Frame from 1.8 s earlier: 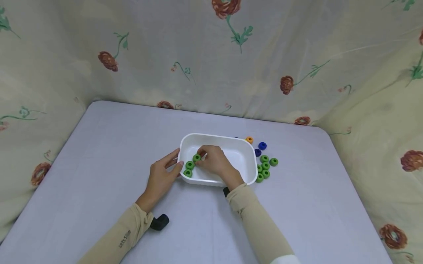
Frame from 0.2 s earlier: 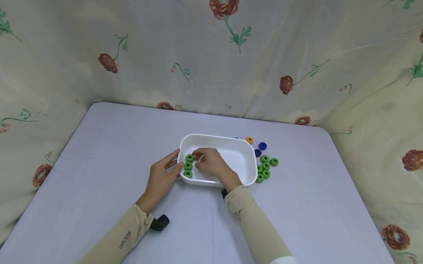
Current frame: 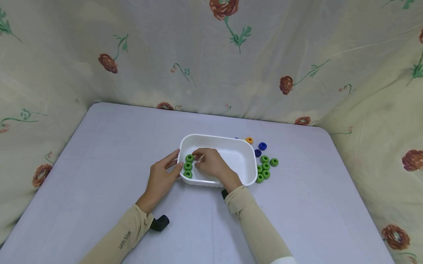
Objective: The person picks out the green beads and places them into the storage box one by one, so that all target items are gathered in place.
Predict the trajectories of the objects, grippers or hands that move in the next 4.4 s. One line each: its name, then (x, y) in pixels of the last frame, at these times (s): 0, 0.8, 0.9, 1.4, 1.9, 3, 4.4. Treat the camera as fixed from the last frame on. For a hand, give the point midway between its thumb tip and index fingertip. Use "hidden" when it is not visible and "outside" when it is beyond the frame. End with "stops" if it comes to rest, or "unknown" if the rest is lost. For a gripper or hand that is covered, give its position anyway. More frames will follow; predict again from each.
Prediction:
right hand: (200, 157) (218, 150) (225, 150) (266, 156) (271, 165) (269, 173) (268, 172)

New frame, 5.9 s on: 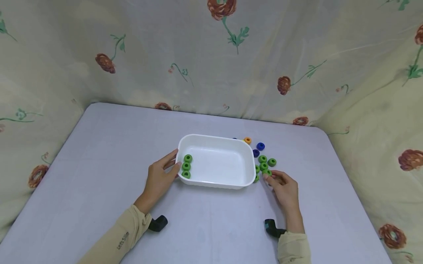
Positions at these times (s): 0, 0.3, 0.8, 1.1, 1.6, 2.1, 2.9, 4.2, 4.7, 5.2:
green bead: (267, 173) (266, 171) (260, 163) (247, 158) (214, 152) (204, 150) (197, 153) (191, 151) stops
right hand: (268, 171) (267, 169) (262, 163) (250, 158) (219, 152) (208, 149) (202, 153) (201, 151) (212, 149) (249, 147)

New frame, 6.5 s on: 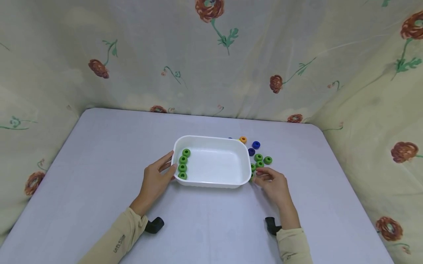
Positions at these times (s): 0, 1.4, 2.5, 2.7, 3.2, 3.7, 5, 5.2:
green bead: (252, 178) (254, 174) (244, 162) (234, 160) (211, 160) (199, 172) (189, 176) (190, 176)
right hand: (256, 171) (255, 172) (246, 161) (237, 160) (216, 160) (203, 171) (196, 173) (196, 172)

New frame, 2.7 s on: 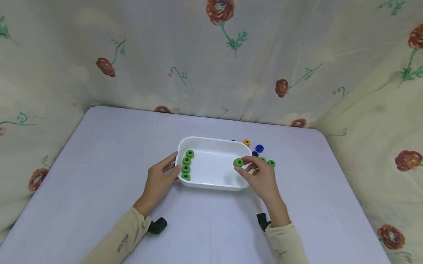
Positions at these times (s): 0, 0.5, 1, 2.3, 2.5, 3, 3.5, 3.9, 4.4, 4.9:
green bead: (238, 163) (215, 162) (203, 173) (193, 178) stops
right hand: (241, 162) (220, 162) (207, 172) (199, 175) (200, 174) (214, 160) (248, 152) (266, 157) (268, 164) (266, 167)

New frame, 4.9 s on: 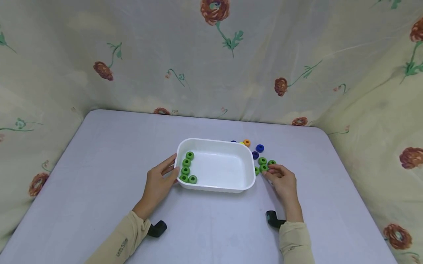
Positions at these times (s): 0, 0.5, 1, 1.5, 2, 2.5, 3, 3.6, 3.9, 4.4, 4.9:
green bead: (263, 169) (263, 168) (263, 168) (265, 168) (262, 163) (255, 156) (230, 154) (208, 160) (203, 164) (197, 170) (195, 172)
right hand: (267, 167) (265, 167) (265, 167) (266, 166) (264, 163) (257, 156) (235, 154) (213, 159) (207, 163) (202, 170) (202, 169)

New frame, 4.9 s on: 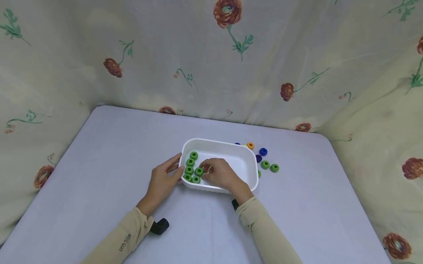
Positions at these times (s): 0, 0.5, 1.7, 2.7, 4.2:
right hand: (206, 170) (205, 169) (231, 157) (264, 167) (260, 171)

